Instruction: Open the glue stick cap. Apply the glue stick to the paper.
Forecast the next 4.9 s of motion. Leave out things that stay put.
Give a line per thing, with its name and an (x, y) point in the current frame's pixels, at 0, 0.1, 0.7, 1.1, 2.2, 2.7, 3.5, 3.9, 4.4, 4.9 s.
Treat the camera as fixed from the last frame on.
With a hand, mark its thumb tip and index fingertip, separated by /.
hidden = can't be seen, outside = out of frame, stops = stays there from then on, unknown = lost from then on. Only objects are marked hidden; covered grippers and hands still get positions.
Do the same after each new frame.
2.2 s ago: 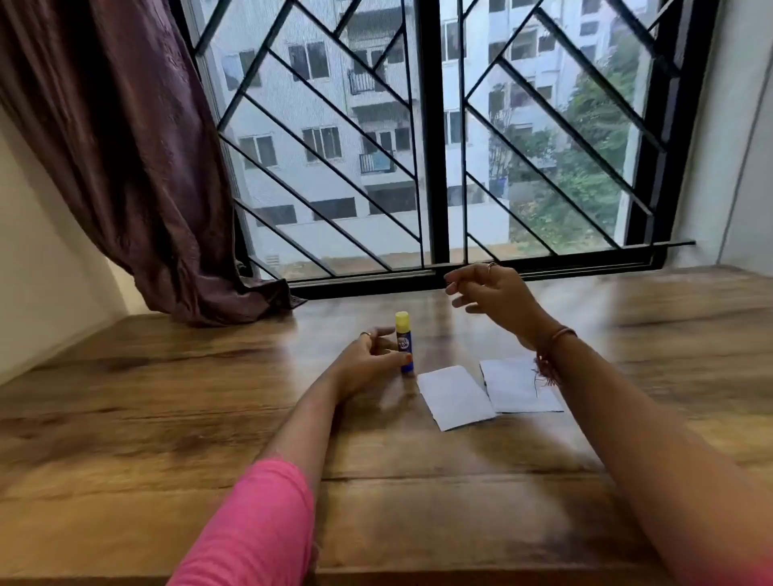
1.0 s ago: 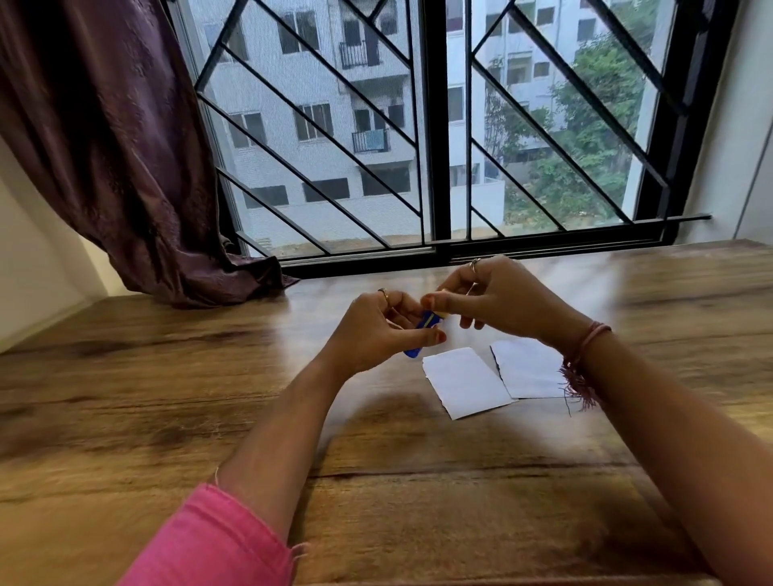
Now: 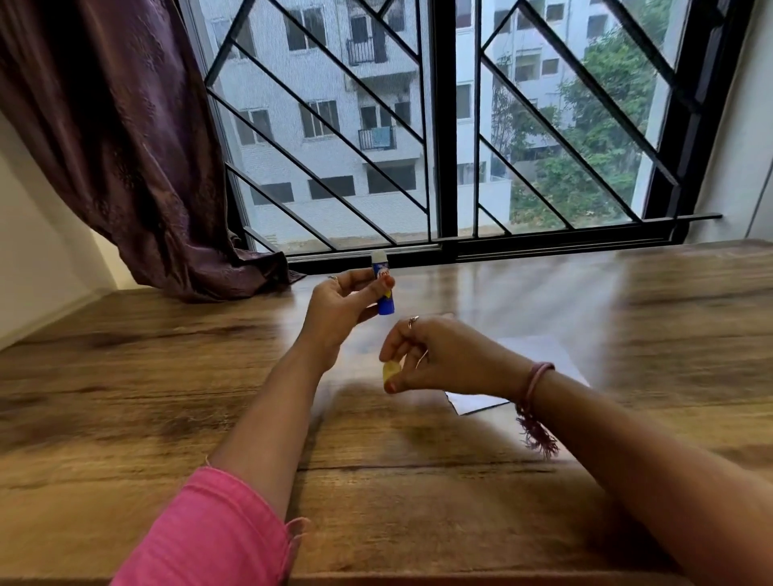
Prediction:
blue glue stick: (383, 285) (382, 285) (403, 279) (408, 277) (418, 278) (414, 283) (419, 289) (422, 292) stops
left hand: (389, 282)/(386, 277) (386, 282)/(385, 276) (405, 277)/(410, 276) (410, 278)/(417, 274) (425, 282)/(423, 275) (417, 286)/(418, 277) (423, 292)/(422, 284) (425, 295)/(423, 286) (429, 300)/(429, 290) (429, 301)/(429, 291)
right hand: (386, 388)/(381, 358) (385, 396)/(379, 365) (409, 311)/(399, 318) (402, 314)/(402, 315) (406, 311)/(395, 320) (398, 317)/(413, 322) (398, 322)/(419, 333) (411, 327)/(409, 331) (401, 329)/(429, 348) (402, 339)/(409, 328)

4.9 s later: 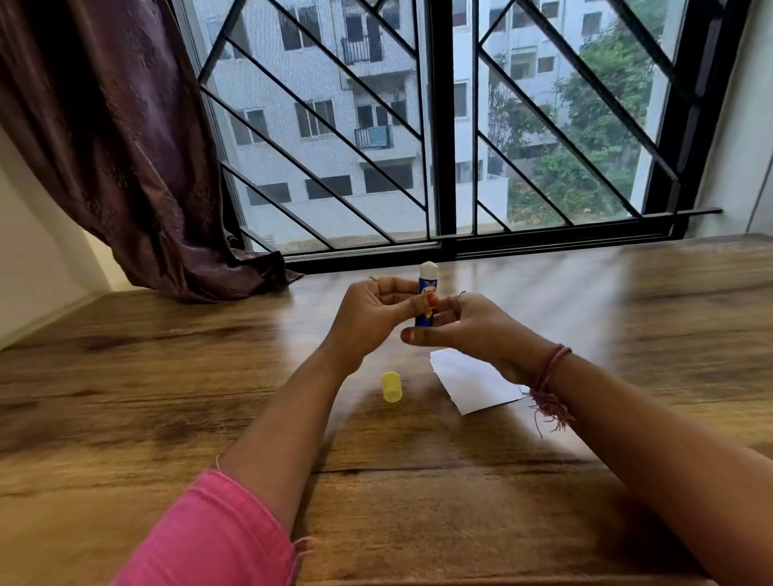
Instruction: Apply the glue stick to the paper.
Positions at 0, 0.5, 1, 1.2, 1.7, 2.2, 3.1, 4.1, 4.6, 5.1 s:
blue glue stick: (426, 295) (427, 291) (425, 291) (425, 288) (420, 288) (423, 288) (424, 290) (445, 274) (556, 302) (566, 341)
white piece of paper: (473, 382) (473, 382) (473, 382) (473, 382) (473, 382) (473, 382) (473, 382) (473, 382) (476, 378) (483, 428)
left hand: (431, 299)/(430, 289) (432, 298)/(431, 288) (429, 295)/(427, 285) (432, 293)/(429, 285) (425, 292)/(424, 283) (430, 292)/(428, 282) (429, 296)/(427, 286) (402, 303)/(404, 289) (438, 395)/(419, 417) (452, 452)/(468, 432)
right hand: (404, 338)/(410, 327) (417, 335)/(419, 307) (404, 332)/(428, 302) (410, 328)/(433, 295) (416, 328)/(422, 290) (417, 330)/(423, 296) (415, 332)/(425, 294) (440, 302)/(447, 276) (573, 319)/(550, 293) (590, 338)/(557, 331)

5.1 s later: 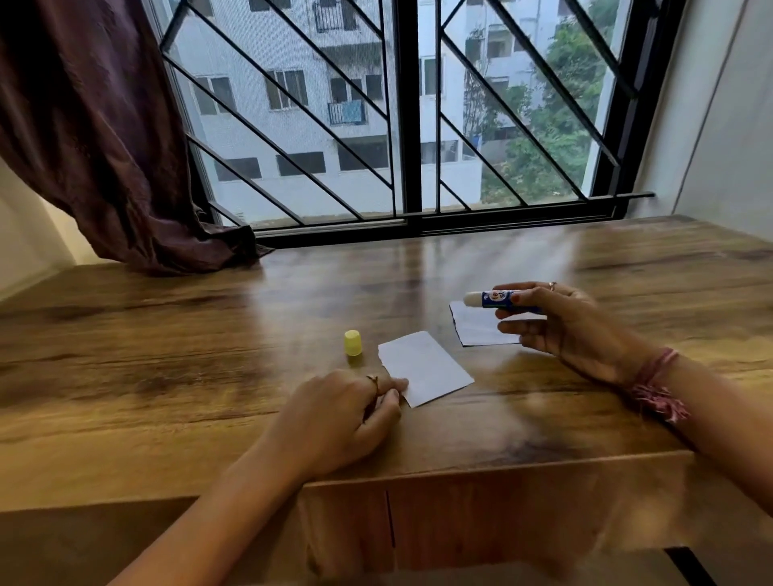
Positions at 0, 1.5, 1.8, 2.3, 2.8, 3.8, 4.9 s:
blue glue stick: (498, 300) (471, 314) (468, 318) (467, 314) (463, 321) (464, 322) (469, 332)
white piece of paper: (424, 367) (432, 389) stops
left hand: (399, 387)/(415, 375) (409, 389)/(408, 361) (404, 384)/(406, 365) (405, 382)/(410, 360) (410, 382)/(416, 362) stops
right hand: (516, 296)/(492, 292) (456, 321)/(458, 332) (454, 324)/(457, 333) (453, 319)/(464, 338) (451, 328)/(452, 331) (454, 332)/(450, 329) (455, 341)/(451, 343)

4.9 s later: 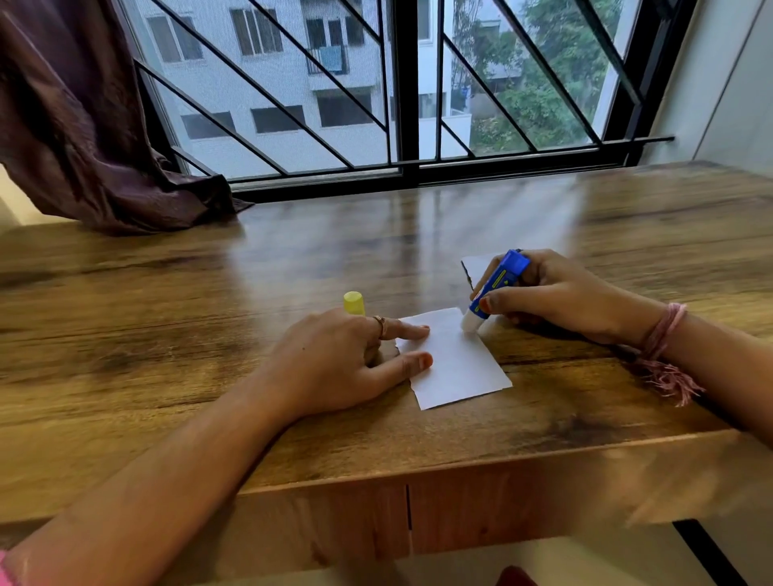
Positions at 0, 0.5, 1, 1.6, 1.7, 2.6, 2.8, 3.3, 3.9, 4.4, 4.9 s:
blue glue stick: (496, 289) (500, 295) (501, 298) (507, 309) (507, 309) (513, 323) (510, 321) (510, 323) (552, 258) (554, 283) (540, 297)
white piece of paper: (453, 359) (453, 358) (452, 359) (451, 358) (452, 359) (452, 359) (451, 359) (452, 359) (440, 353) (436, 351) (431, 352)
left hand: (430, 354)/(431, 325) (428, 354)/(431, 327) (427, 354)/(429, 326) (430, 355)/(430, 329) (430, 355)/(430, 329) (431, 355)/(431, 326) (430, 354)/(431, 325) (432, 353)/(430, 326) (430, 354)/(414, 334) (412, 347)/(412, 332) (417, 342)/(414, 323)
right hand: (479, 300)/(473, 303) (476, 308)/(477, 309) (478, 312)/(478, 311) (491, 325)/(489, 322) (491, 323)/(489, 323) (500, 338)/(496, 339) (498, 339)/(494, 339) (503, 336)/(496, 339) (538, 270)/(530, 276) (544, 300)/(517, 288) (513, 302)/(514, 309)

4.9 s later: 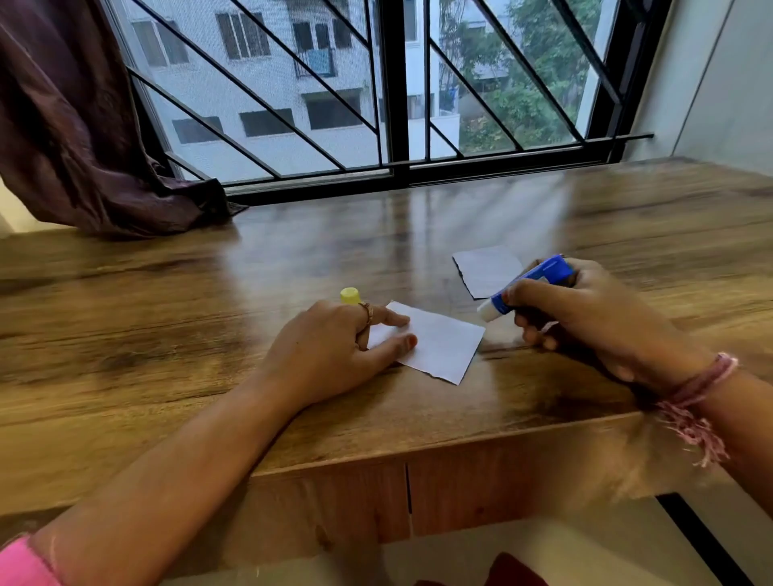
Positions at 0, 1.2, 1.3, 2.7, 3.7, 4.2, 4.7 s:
blue glue stick: (525, 286) (509, 302) (503, 316) (492, 339) (558, 267) (553, 270) (550, 272)
left hand: (412, 332)/(408, 316) (412, 333)/(408, 318) (413, 334)/(409, 317) (415, 334)/(408, 318) (373, 314)/(401, 321) (395, 332)/(424, 325) (374, 360)/(434, 357)
right hand: (501, 292)/(502, 298) (484, 305)/(501, 323) (477, 319)/(494, 334) (471, 351)/(476, 354) (536, 262)/(537, 284) (530, 264)/(533, 284) (526, 267)/(530, 290)

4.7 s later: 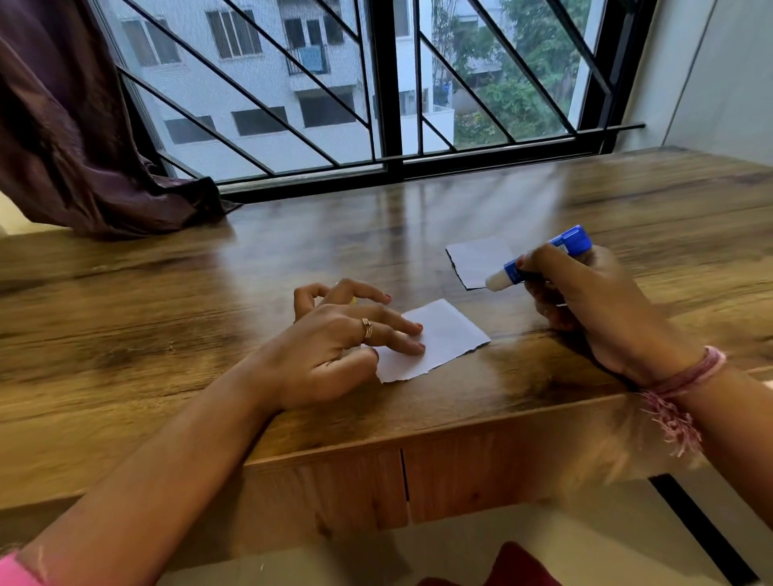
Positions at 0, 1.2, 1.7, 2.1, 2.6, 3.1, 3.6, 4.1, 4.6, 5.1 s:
blue glue stick: (539, 259) (493, 278) (495, 284) (498, 279) (497, 286) (494, 297) (493, 307) (489, 316) (487, 323) (484, 329)
left hand: (368, 350)/(427, 346) (389, 343)/(434, 341) (389, 332)/(434, 339) stops
right hand: (516, 255)/(519, 277) (483, 276)/(477, 278) (482, 280)/(481, 286) (485, 278)/(482, 282) (483, 281)/(480, 291) (479, 292)/(481, 308) (474, 299)/(475, 313) (475, 310)/(470, 322) (474, 319)/(466, 327) (471, 325)/(459, 330)

